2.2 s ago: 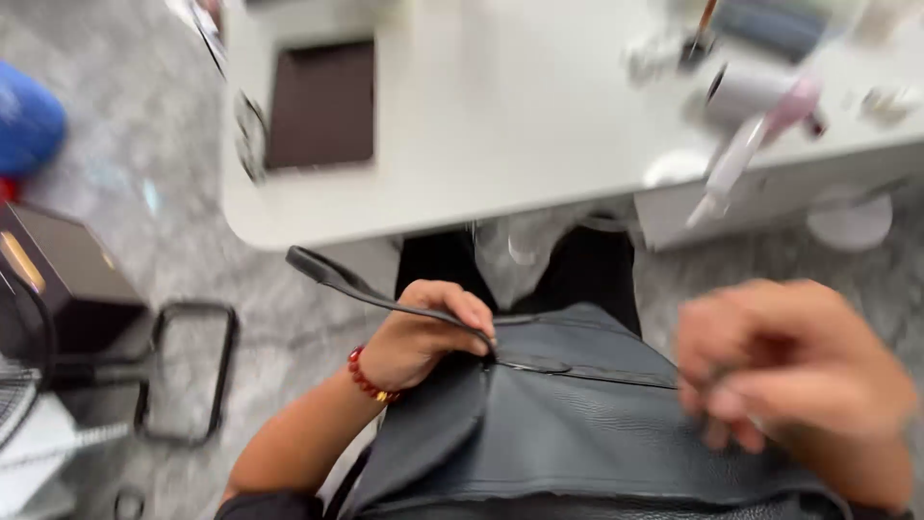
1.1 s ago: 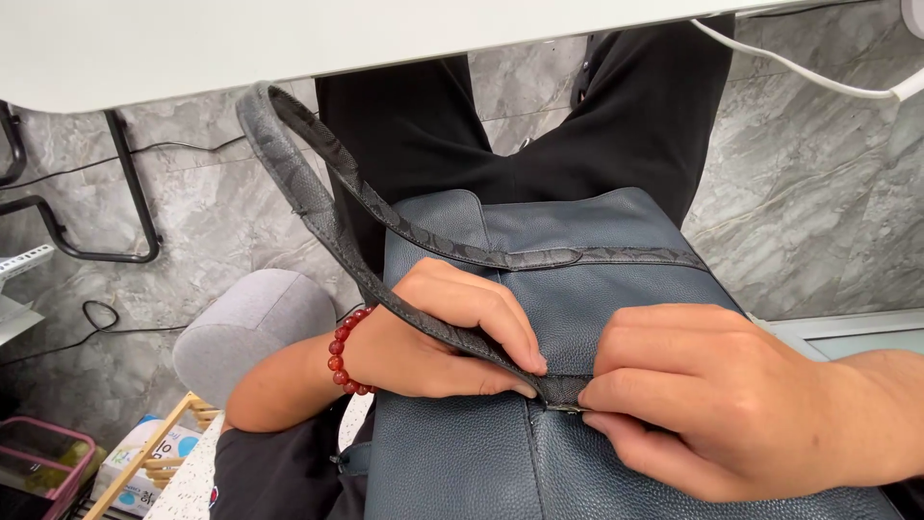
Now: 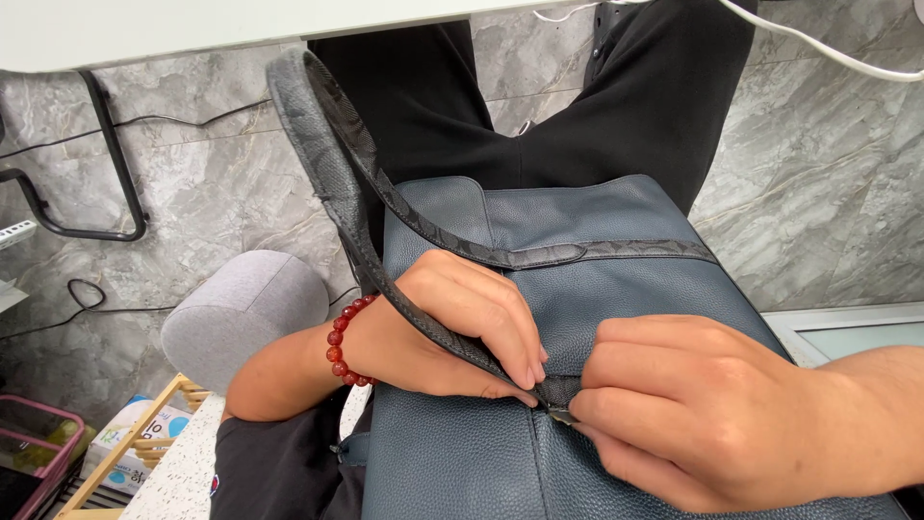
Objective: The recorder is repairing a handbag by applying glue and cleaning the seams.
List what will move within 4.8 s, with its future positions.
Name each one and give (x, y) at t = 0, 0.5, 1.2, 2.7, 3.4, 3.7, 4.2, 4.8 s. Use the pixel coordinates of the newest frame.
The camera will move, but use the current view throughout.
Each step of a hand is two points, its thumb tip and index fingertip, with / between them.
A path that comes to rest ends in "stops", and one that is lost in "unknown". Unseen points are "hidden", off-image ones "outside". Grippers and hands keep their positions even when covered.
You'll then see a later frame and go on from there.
dark blue leather handbag: (577, 355) (581, 354) (582, 352) (582, 347) (579, 347) (568, 347) (560, 343) (568, 340)
small folded piece of dark sandpaper: (567, 417) (580, 417) (577, 412) (610, 399) (606, 412) (581, 408) (551, 402) (553, 400)
left hand: (518, 409)/(520, 386) (519, 400)/(522, 378) (528, 398)/(528, 374) (531, 392)/(522, 365) (526, 393)/(511, 365) (526, 393)/(505, 366) (522, 389)/(499, 361) (526, 386)/(502, 359)
right hand: (600, 446)/(589, 417) (598, 435)/(591, 406) (594, 427)/(595, 405) (621, 421)/(624, 399) (600, 434)/(618, 417) (578, 430)/(599, 414) (567, 425)/(581, 411) (574, 423)/(576, 403)

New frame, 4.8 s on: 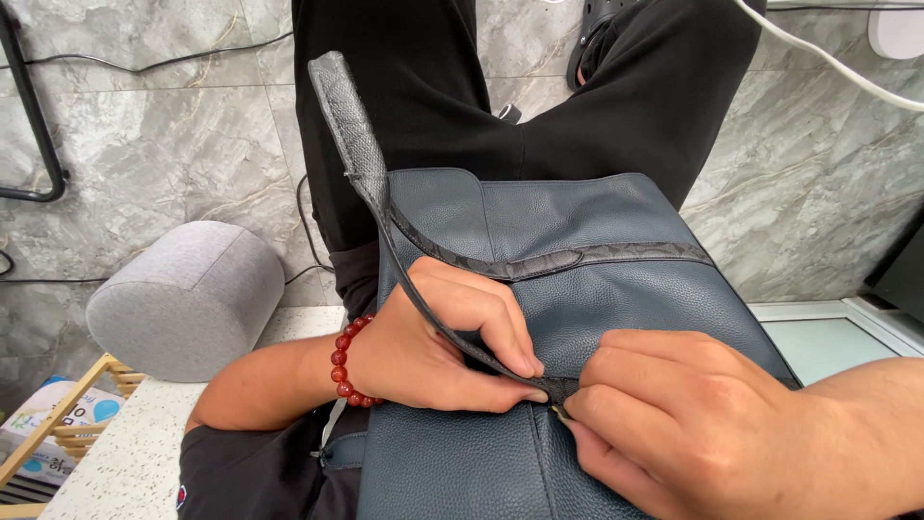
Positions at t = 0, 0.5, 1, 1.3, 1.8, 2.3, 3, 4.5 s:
dark blue leather handbag: (577, 352) (582, 353) (586, 347) (588, 345) (595, 344) (592, 346) (591, 369) (589, 374)
small folded piece of dark sandpaper: (562, 413) (610, 404) (607, 410) (610, 413) (624, 402) (597, 394) (627, 368) (599, 310)
left hand: (532, 398)/(510, 370) (537, 397)/(515, 366) (536, 395)/(514, 365) (536, 396)/(515, 366) (533, 403)/(523, 377) (535, 402)/(522, 372) (536, 399)/(513, 373) (541, 404)/(558, 344)
right hand: (581, 435)/(589, 418) (591, 427)/(599, 417) (584, 431)/(596, 418) (582, 433)/(603, 423) (607, 423)/(602, 400) (585, 418)/(610, 421) (622, 362)/(600, 336) (601, 337)/(589, 305)

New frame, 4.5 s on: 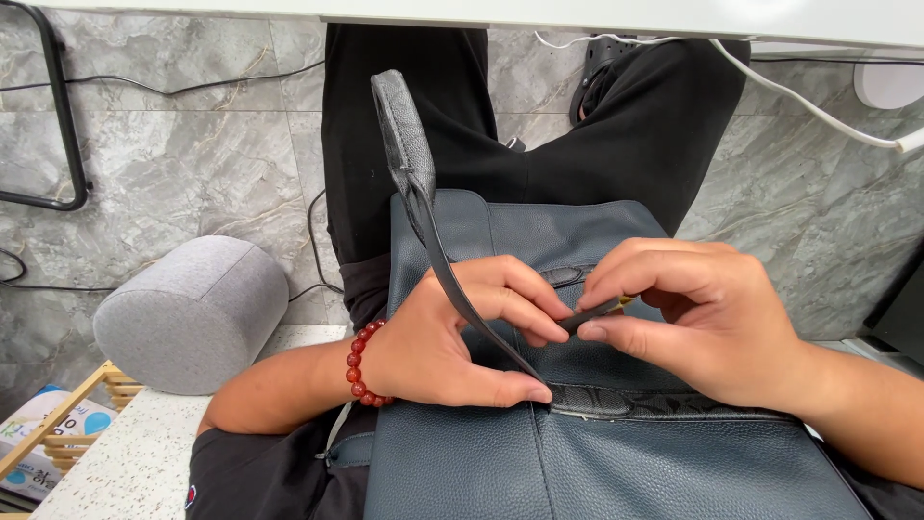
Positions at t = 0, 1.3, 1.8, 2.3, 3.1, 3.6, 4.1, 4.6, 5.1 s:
dark blue leather handbag: (585, 370) (579, 361) (574, 355) (572, 353) (570, 350) (573, 351) (578, 349) stops
small folded piece of dark sandpaper: (595, 313) (617, 416) (591, 419) (560, 407) (557, 409) (568, 413) (572, 411) (567, 409) (586, 412)
left hand: (539, 397)/(556, 341) (530, 410)/(535, 381) (533, 404)/(535, 377) (534, 398)/(531, 370) stops
right hand: (596, 339)/(585, 309) (623, 434)/(615, 406) (591, 444)/(581, 417) (579, 434)/(580, 408) (578, 440)/(575, 406) (589, 444)/(582, 404) (590, 441)/(586, 400) (601, 447)/(585, 401) (610, 442)/(604, 402)

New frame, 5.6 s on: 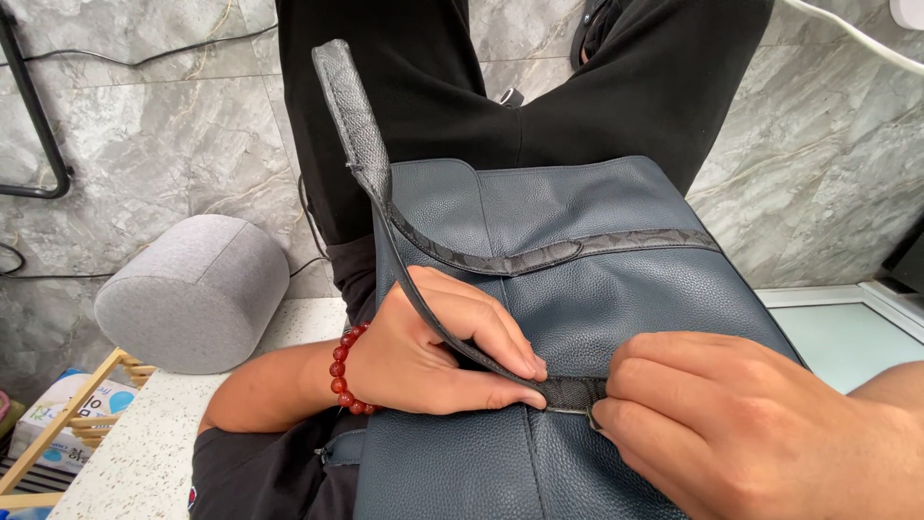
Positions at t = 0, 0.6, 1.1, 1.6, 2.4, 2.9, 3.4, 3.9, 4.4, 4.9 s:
small folded piece of dark sandpaper: (595, 420) (591, 421) (554, 422) (563, 423) (598, 424) (613, 424) (589, 422) (623, 420) (615, 424) (646, 401)
right hand: (626, 463)/(610, 419) (614, 461)/(610, 419) (579, 459)/(569, 416) (585, 447)/(575, 410) (615, 457)/(611, 422) (630, 448)/(627, 415) (613, 454)/(617, 427) (645, 444)/(651, 422) (642, 449)/(643, 424) (660, 415)/(666, 392)

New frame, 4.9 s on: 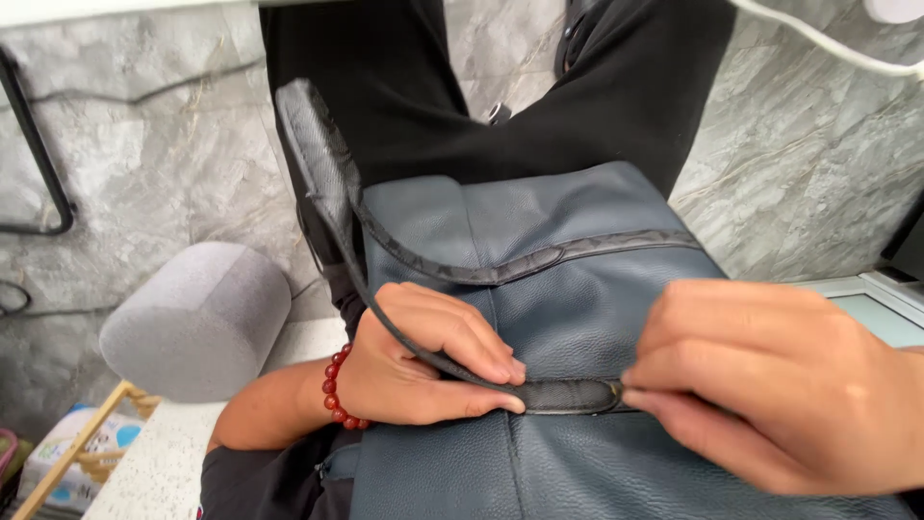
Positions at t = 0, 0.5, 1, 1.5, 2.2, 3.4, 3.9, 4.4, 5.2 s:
dark blue leather handbag: (563, 350) (605, 344) (575, 367) (565, 371) (552, 369) (546, 366) (550, 363) (558, 364) (562, 361)
small folded piece of dark sandpaper: (619, 391) (693, 395) (638, 378) (546, 451) (543, 432) (525, 432) (542, 435) (527, 436) (536, 434)
left hand: (506, 410)/(498, 378) (522, 430)/(518, 403) (520, 440)/(508, 413) (515, 440)/(500, 406) (502, 428)/(486, 395) (500, 422)/(478, 388) (502, 419)/(480, 388) (500, 417)/(480, 385) (499, 419)/(485, 392)
right hand: (635, 404)/(638, 381) (700, 400)/(716, 365) (630, 390)/(629, 366) (569, 467)/(571, 444) (559, 448)/(564, 429) (537, 453)/(533, 426) (557, 460)/(550, 428) (546, 463)/(541, 432) (551, 463)/(560, 444)

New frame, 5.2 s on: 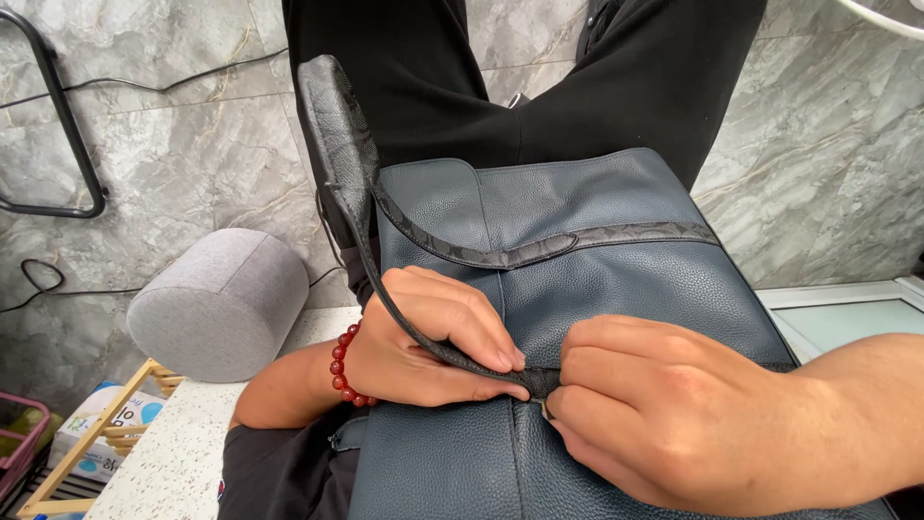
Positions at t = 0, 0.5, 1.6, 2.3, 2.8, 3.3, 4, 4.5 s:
small folded piece of dark sandpaper: (547, 410) (553, 409) (534, 408) (546, 405) (565, 412) (602, 407) (592, 410) (576, 407)
right hand: (561, 439)/(571, 420) (572, 433)/(574, 409) (552, 432)/(543, 404) (563, 428)/(557, 402) (586, 436)/(583, 407) (625, 431)/(631, 409) (626, 437)/(622, 414) (635, 463)/(624, 420)

